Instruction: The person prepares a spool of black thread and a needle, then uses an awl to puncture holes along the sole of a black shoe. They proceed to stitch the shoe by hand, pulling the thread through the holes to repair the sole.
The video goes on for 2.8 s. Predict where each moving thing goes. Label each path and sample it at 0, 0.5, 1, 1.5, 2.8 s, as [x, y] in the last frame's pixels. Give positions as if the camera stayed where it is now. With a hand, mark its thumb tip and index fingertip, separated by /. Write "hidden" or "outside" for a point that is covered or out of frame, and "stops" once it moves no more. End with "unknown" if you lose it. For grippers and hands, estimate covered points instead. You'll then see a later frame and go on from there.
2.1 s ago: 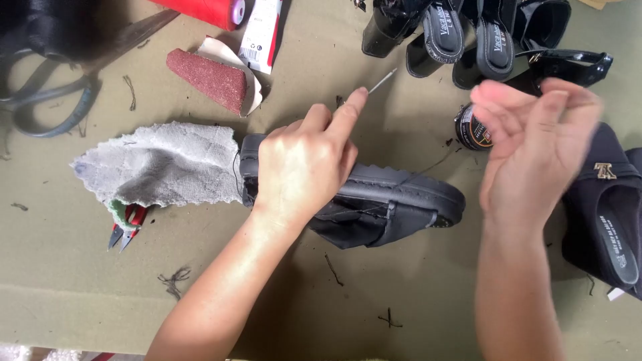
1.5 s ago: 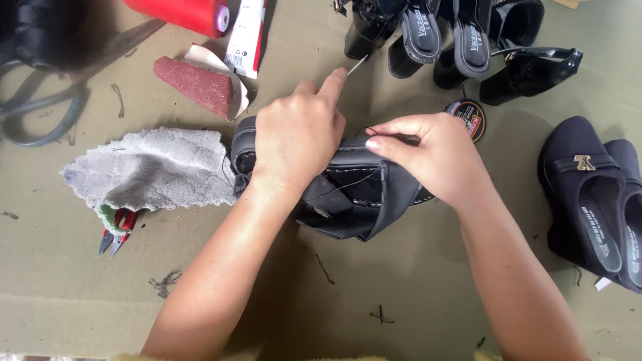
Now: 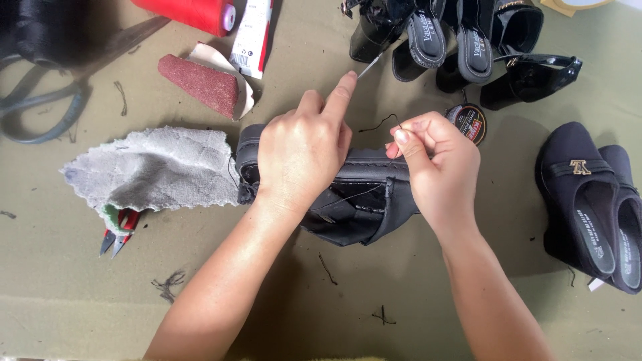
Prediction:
black sandal: [341, 189] [331, 220] [372, 172] [372, 193] [372, 193]
wooden-handled awl: [359, 76] [346, 136] [193, 282] [257, 274] [321, 293]
black thread spool: [52, 30] [52, 30] [52, 30] [52, 30] outside
left hand: [335, 124]/[348, 74] [303, 171]/[332, 140] [203, 291]/[152, 256] [248, 272]/[244, 240] unknown
right hand: [401, 130]/[395, 140] [399, 202]/[392, 207] [452, 136]/[452, 140] [442, 163]/[435, 169] [553, 188]/[554, 190]

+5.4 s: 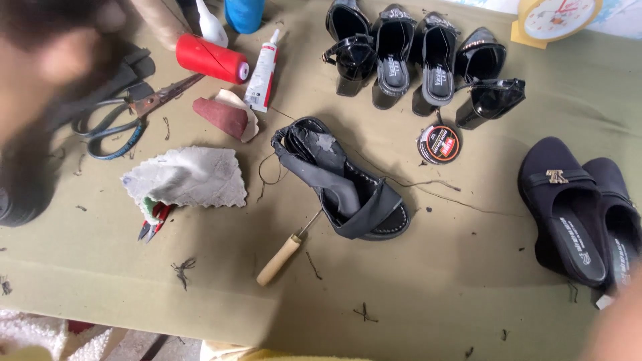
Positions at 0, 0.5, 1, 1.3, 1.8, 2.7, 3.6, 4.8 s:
black sandal: [341, 180] [341, 180] [341, 180] [341, 180] [331, 177] [324, 202] [339, 181] [337, 183]
black thread spool: hidden [273, 74] [302, 84] [176, 94] [162, 96] [198, 111] [196, 137] [82, 107]

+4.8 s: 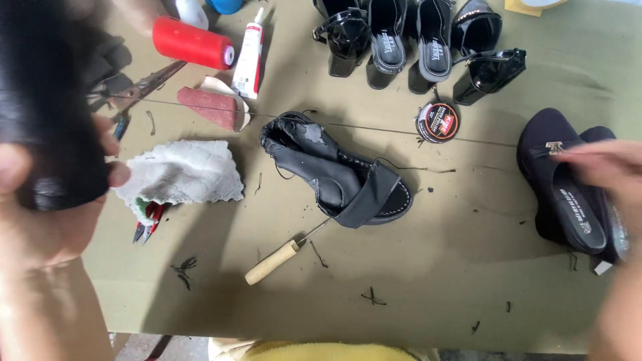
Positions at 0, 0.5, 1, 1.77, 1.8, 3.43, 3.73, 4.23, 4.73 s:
black thread spool: [48, 105] [87, 94] [195, 98] [200, 152] [194, 155] [134, 93] [188, 99] [218, 98] [197, 113]
length of black thread: hidden hidden [447, 195] [474, 200] [476, 202] [474, 229] stops
left hand: [32, 154]/[67, 64] [76, 135]/[115, 69] [174, 138]/[205, 123] [156, 189]/[213, 178] [150, 195]/[209, 179] [141, 144]/[101, 85] [186, 148]/[158, 89] [212, 127]/[197, 93] [208, 136]/[176, 114]

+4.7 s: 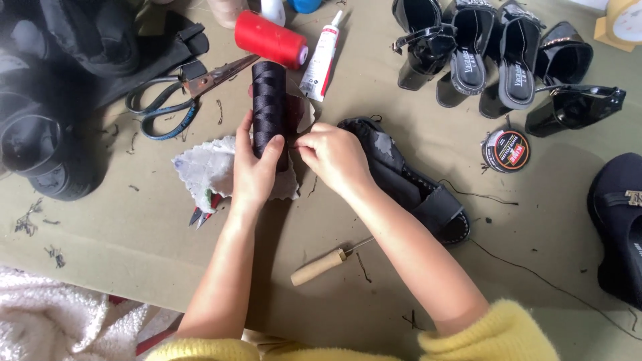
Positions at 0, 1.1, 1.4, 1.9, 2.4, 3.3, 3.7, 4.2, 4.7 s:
wooden-handled awl: [330, 261] [311, 213] [307, 238] [318, 254] stops
black thread spool: [269, 112] [277, 126] stops
red thread snips: [205, 211] [205, 211] [205, 211] [205, 211] [205, 211] [126, 169] [301, 201] [307, 187] [308, 178]
left hand: [277, 137]/[248, 111] [308, 220]/[322, 223] [305, 244]/[294, 231] [135, 208]/[136, 194] [144, 217]/[155, 171] [123, 165]/[124, 155] [292, 173]/[313, 176] [303, 156]/[313, 157] [302, 154]/[316, 156]
right hand: [303, 145]/[301, 151] [311, 145]/[310, 142] [314, 147]/[312, 143] [311, 149]/[310, 146] [314, 135]/[308, 139] [312, 148]/[310, 146] [311, 144]/[308, 143] [311, 143]/[312, 145] [314, 144]/[315, 148]

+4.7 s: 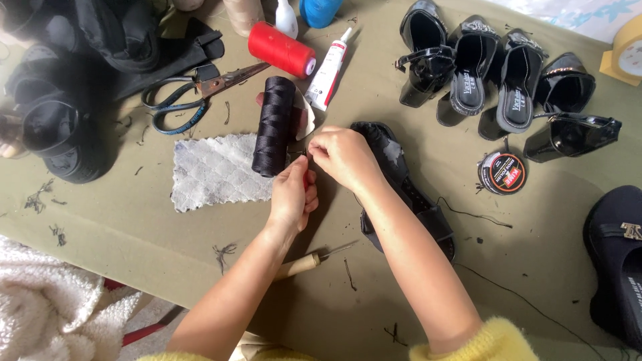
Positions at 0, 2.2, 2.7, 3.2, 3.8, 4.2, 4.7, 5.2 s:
wooden-handled awl: [306, 263] [306, 263] [306, 263] [282, 213] [273, 247] [259, 264] [287, 166] [295, 156]
black thread spool: [274, 126] [214, 31] [213, 39] stops
red thread snips: [305, 180] hidden [251, 132] stops
length of black thread: [512, 293] hidden outside outside outside outside outside outside
left hand: [302, 158]/[315, 161] [213, 47]/[196, 32] [307, 200]/[289, 173] [273, 224]/[285, 200] [473, 216]/[487, 223] [382, 296]/[387, 246] [302, 172]/[324, 156] [459, 249]/[454, 245]

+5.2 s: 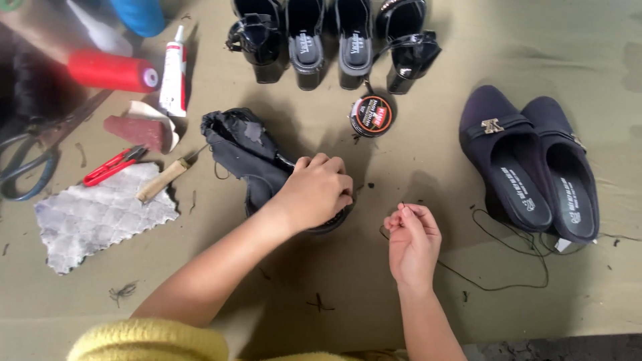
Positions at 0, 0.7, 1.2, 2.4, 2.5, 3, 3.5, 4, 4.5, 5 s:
length of black thread: [512, 285] [440, 230] [433, 210] [432, 218] [431, 216] [433, 218] [434, 219] [430, 218] [430, 216] [436, 218]
left hand: [347, 201]/[342, 199] [275, 96]/[283, 90] [300, 103]/[298, 73] [316, 110]/[320, 108] [316, 110]/[320, 108] [318, 108]/[322, 107] [318, 109]/[322, 105] [316, 112]/[321, 104] [306, 101]/[312, 100] [314, 108]/[320, 105]
right hand: [404, 210]/[405, 210] [296, 105]/[294, 103] [317, 85]/[313, 82] [321, 112]/[324, 94] [319, 111]/[323, 92] [326, 116]/[325, 97] [323, 118]/[324, 89] [321, 115]/[326, 80] [344, 105]/[350, 87] [322, 117]/[317, 116]

